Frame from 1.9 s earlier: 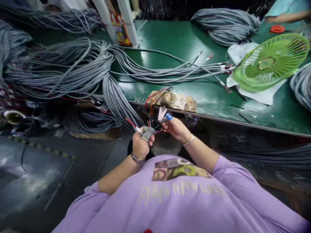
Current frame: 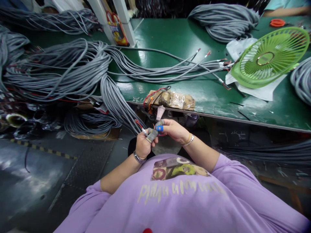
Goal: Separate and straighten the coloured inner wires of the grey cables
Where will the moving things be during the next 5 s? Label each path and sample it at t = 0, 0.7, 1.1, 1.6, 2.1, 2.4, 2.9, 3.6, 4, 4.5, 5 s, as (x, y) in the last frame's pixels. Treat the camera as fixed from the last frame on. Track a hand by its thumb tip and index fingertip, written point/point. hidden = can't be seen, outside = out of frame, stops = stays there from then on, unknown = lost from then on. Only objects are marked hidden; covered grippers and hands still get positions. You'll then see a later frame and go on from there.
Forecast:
grey cable with coloured inner wires: (150, 132) (148, 129) (149, 126) (151, 125) (148, 131) (153, 134) (152, 132) (147, 133) (148, 135) (150, 136) (146, 133)
left hand: (157, 131)/(156, 139) (153, 127)/(153, 135) (156, 124)/(155, 132) (156, 122)/(156, 129) (154, 129)/(154, 136) (160, 133)/(158, 140) (158, 129)/(158, 136) (153, 132)/(155, 136) (155, 134)/(156, 141) (157, 135)/(157, 142) (151, 132)/(153, 136)
right hand: (157, 129)/(157, 128) (159, 123)/(160, 126) (164, 105)/(156, 115) (164, 102)/(156, 111) (164, 116)/(160, 130) (158, 130)/(161, 131) (161, 134)/(163, 130) (161, 127)/(161, 130) (150, 132)/(153, 131) (151, 131)/(156, 131) (154, 128)/(157, 130)

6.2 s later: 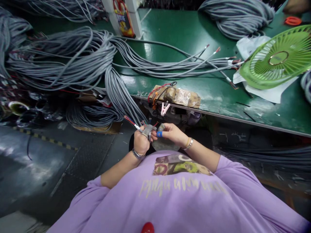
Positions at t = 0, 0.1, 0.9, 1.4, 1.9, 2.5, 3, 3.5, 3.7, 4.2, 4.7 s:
grey cable with coloured inner wires: (147, 127) (147, 128) (149, 130) (152, 131) (148, 127) (155, 121) (153, 124) (155, 121) (156, 121) (156, 127) (156, 127)
left hand: (152, 125)/(153, 130) (152, 126)/(153, 131) (155, 128)/(156, 135) (159, 130)/(159, 138) (155, 124)/(157, 130) (164, 120)/(164, 125) (159, 122)/(161, 128) (161, 120)/(161, 125) (162, 120)/(162, 125) (162, 127)/(161, 134) (162, 126)/(161, 132)
right hand: (156, 135)/(161, 134) (158, 136)/(162, 135) (159, 125)/(161, 126) (155, 128)/(158, 127) (168, 110)/(165, 116) (169, 99)/(161, 108) (168, 101)/(160, 109) (170, 99)/(160, 108) (170, 98)/(161, 106) (164, 120)/(164, 124) (165, 127)/(165, 126)

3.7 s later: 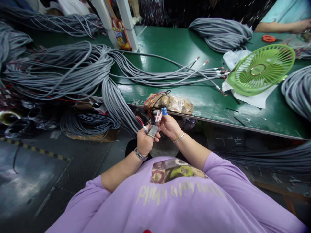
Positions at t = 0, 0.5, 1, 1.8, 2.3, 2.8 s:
grey cable with coloured inner wires: (151, 127) (151, 134) (152, 134) (151, 135) (151, 135) (148, 131)
left hand: (157, 127)/(158, 131) (158, 134)/(157, 140) (158, 132)/(157, 138) (158, 134)/(158, 140) (158, 135)/(159, 140) (156, 129)/(157, 134)
right hand: (164, 105)/(156, 113) (159, 127)/(159, 131) (160, 134)/(161, 133) (157, 131)/(158, 132) (156, 131)/(158, 132) (167, 112)/(162, 120)

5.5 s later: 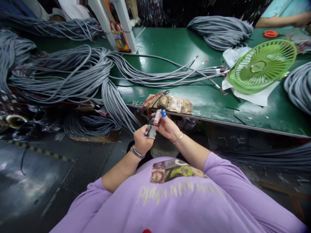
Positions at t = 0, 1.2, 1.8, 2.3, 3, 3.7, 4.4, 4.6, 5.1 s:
grey cable with coloured inner wires: (151, 127) (151, 134) (151, 134) (148, 134) (146, 129) (148, 128) stops
left hand: (154, 129)/(154, 131) (159, 135)/(158, 140) (157, 133)/(157, 140) (153, 132)/(154, 138) (152, 128)/(155, 133) (156, 127)/(157, 132) (153, 126)/(154, 129) (154, 125)/(154, 129) (156, 127)/(156, 130)
right hand: (162, 108)/(154, 116) (160, 124)/(162, 125) (155, 129)/(158, 130) (157, 127)/(157, 129) (161, 112)/(156, 120) (162, 107)/(155, 115) (159, 113)/(156, 118) (161, 110)/(156, 118) (162, 109)/(155, 116)

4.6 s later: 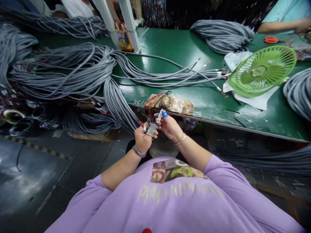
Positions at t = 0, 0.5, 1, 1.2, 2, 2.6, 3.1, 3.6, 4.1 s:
grey cable with coloured inner wires: (150, 126) (151, 127) (139, 138) (134, 142) (136, 160) (143, 158) (157, 151) (143, 143) (147, 141)
left hand: (156, 125)/(155, 128) (157, 126)/(157, 130) (147, 130)/(154, 128) (137, 129)/(148, 129) (148, 153)/(151, 151) (154, 160)/(155, 158) (165, 155)/(162, 154) (150, 142)/(151, 143) (153, 140)/(152, 145)
right hand: (163, 110)/(158, 117) (163, 109)/(157, 115) (176, 118)/(170, 123) (183, 127)/(180, 130) (181, 149)/(179, 144) (146, 156)/(146, 153) (158, 150)/(163, 146) (152, 143)/(157, 142) (153, 138)/(153, 135)

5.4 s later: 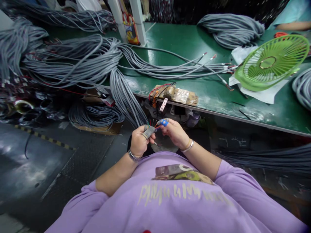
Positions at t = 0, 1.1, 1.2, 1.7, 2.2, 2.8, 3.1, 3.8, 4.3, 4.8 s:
grey cable with coloured inner wires: (151, 128) (155, 118) (156, 121) (157, 127) (156, 127) (155, 125) (156, 126) (155, 122) (158, 118) (159, 118)
left hand: (154, 127)/(153, 132) (160, 118)/(155, 125) (161, 121)/(156, 129) (161, 127)/(157, 133) (162, 128)/(157, 135) (158, 124)/(155, 130) (161, 127)/(156, 132) (158, 121)/(157, 127) (162, 117)/(161, 120) (163, 117)/(161, 120)
right hand: (161, 120)/(161, 125) (165, 105)/(160, 114) (163, 111)/(159, 115) (157, 121)/(160, 121) (157, 122)/(159, 121) (164, 113)/(163, 115) (160, 120)/(159, 118) (168, 100)/(161, 108) (170, 96)/(159, 105) (171, 96)/(161, 104)

